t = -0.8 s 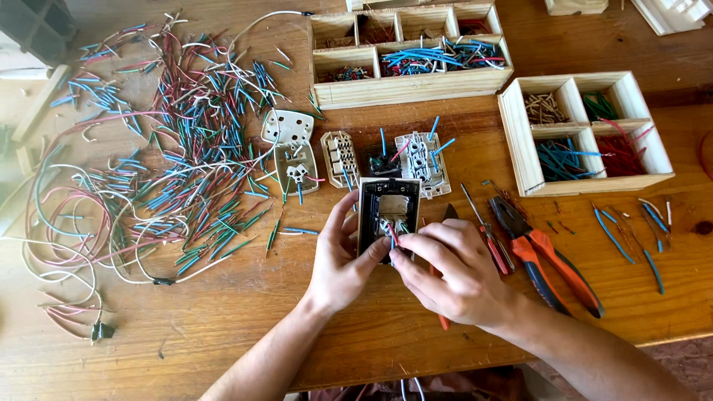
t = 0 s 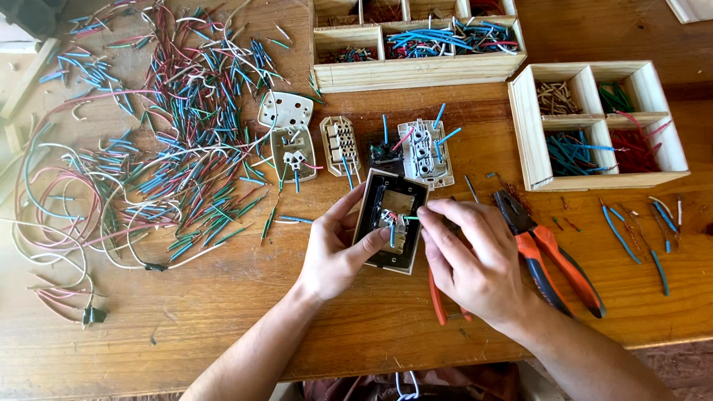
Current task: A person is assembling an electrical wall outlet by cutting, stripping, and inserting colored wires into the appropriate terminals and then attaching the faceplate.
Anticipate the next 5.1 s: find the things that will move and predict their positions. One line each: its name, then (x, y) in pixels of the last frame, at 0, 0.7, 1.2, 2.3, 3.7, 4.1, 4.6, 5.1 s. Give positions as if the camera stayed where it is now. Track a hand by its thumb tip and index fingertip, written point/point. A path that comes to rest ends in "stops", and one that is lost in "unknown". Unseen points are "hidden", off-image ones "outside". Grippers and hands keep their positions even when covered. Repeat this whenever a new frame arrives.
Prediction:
white wall outlet with black back and short wires: (391, 222) (389, 221) (401, 214) (400, 205) (395, 212) (359, 209) (374, 207) (387, 212)
left hand: (392, 233)/(375, 184) (393, 238)/(373, 190) (377, 230)/(379, 184) (379, 221)/(394, 208) (393, 226)/(392, 209) (367, 226)/(376, 194) (342, 209)/(385, 202) (358, 216)/(388, 194)
right hand: (430, 230)/(413, 214) (423, 233)/(385, 208) (437, 231)/(451, 185) (425, 236)/(420, 206) (422, 248)/(418, 218) (405, 278)/(393, 265) (417, 253)/(417, 242) (421, 248)/(417, 225)

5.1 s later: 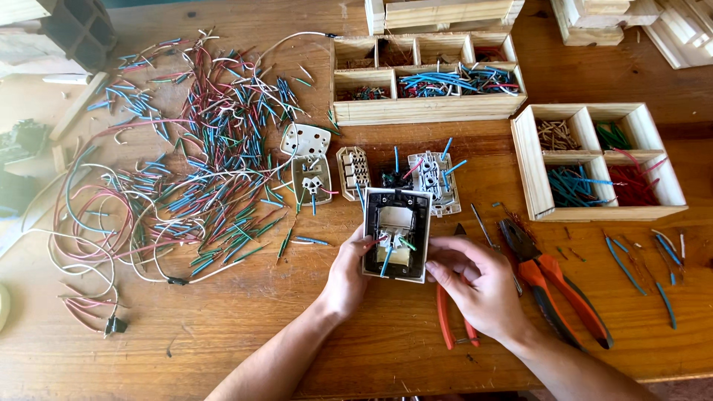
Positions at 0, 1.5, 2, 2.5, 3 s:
white wall outlet with black back and short wires: (397, 235) (428, 229) (419, 230) (411, 224) (443, 258)
left hand: (369, 238)/(397, 219) (426, 281)/(420, 232) (410, 260)/(399, 231) (404, 255)/(387, 238) (431, 272)/(433, 247)
right hand: (429, 270)/(425, 248) (441, 263)/(448, 229) (452, 247)/(453, 217) (442, 244)/(432, 229) (472, 252)/(447, 212)

